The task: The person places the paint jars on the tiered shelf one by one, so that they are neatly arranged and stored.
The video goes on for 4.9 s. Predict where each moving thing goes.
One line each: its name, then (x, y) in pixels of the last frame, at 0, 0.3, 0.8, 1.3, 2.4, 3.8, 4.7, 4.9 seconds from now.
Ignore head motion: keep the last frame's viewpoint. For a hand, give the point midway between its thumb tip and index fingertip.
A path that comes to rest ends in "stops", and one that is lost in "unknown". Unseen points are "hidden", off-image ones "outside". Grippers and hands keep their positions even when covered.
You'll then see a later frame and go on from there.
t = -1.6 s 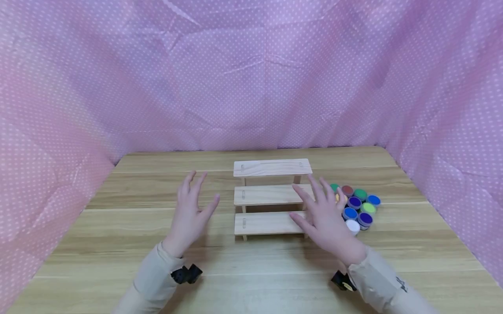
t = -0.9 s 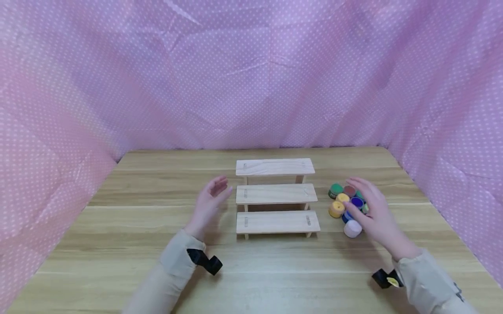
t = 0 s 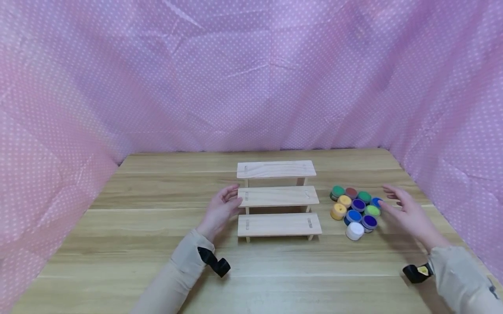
blue paint jar: (376, 203) (376, 203) (376, 203) (379, 204) (378, 201) (379, 181) (324, 167) (305, 167)
right hand: (383, 194) (387, 198) (381, 201) (380, 203) (378, 199) (379, 179) (321, 166) (303, 166)

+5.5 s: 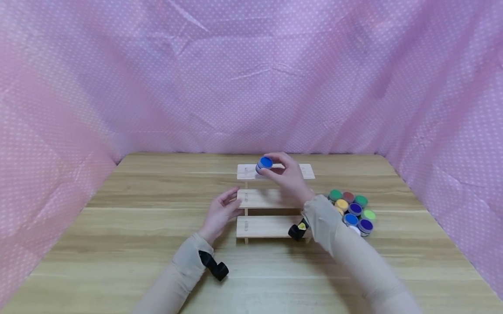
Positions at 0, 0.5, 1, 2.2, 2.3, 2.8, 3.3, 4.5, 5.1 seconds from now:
blue paint jar: (264, 165) (249, 165) stops
right hand: (260, 164) (245, 163) (244, 165) (244, 164) (246, 163) (264, 173) (281, 189) (358, 208) (365, 215)

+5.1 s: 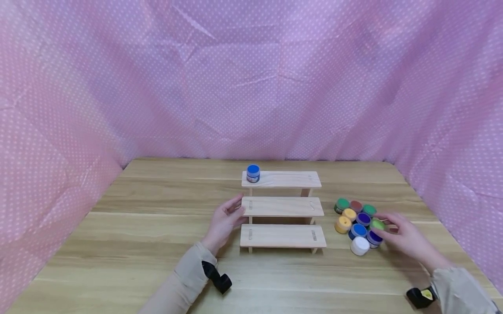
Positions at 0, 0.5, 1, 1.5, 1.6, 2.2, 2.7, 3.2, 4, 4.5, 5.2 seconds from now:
lime green paint jar: (378, 226) (378, 226) (377, 226) (378, 223) (378, 223) (379, 225) (385, 221) (387, 205) (346, 203) (326, 198) (290, 188)
right hand: (374, 225) (376, 227) (376, 227) (377, 224) (377, 223) (378, 227) (386, 219) (388, 203) (345, 201) (324, 195) (288, 186)

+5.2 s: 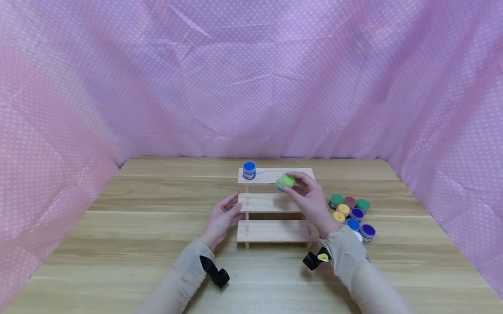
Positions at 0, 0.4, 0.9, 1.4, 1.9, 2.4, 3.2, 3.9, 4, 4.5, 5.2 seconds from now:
lime green paint jar: (285, 183) (276, 179) (274, 170) (269, 170) stops
right hand: (283, 182) (275, 179) (271, 169) (267, 169) (264, 169) (263, 172) (264, 173) (263, 170) (264, 170) (277, 173) (302, 190)

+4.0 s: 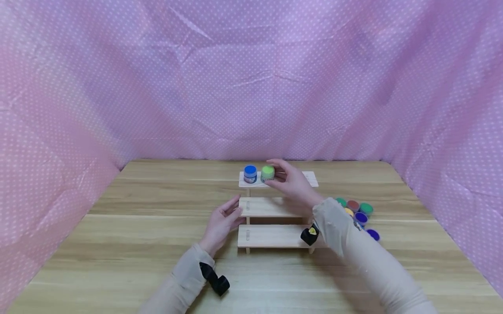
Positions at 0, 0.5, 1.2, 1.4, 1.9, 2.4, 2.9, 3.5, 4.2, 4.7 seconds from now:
right hand: (265, 173) (278, 176) (303, 193) (307, 198) (319, 207) (337, 211) (350, 207) (358, 212) (357, 223) (358, 226)

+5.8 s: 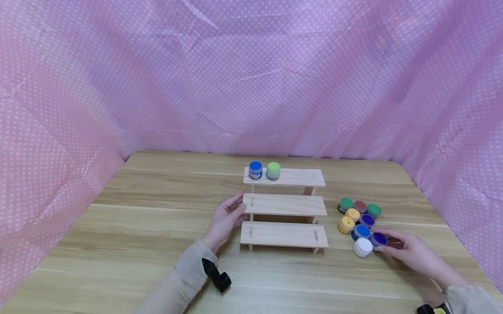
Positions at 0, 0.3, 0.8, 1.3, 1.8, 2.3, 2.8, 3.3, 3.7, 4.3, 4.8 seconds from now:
dark purple paint jar: (379, 241) (378, 237) (384, 227) (377, 215) (355, 208) (339, 203) (328, 197) (317, 191) (311, 182) (297, 172) (293, 171)
right hand: (376, 242) (376, 237) (388, 227) (379, 214) (355, 206) (340, 202) (328, 194) (318, 189) (311, 180) (296, 172) (291, 170)

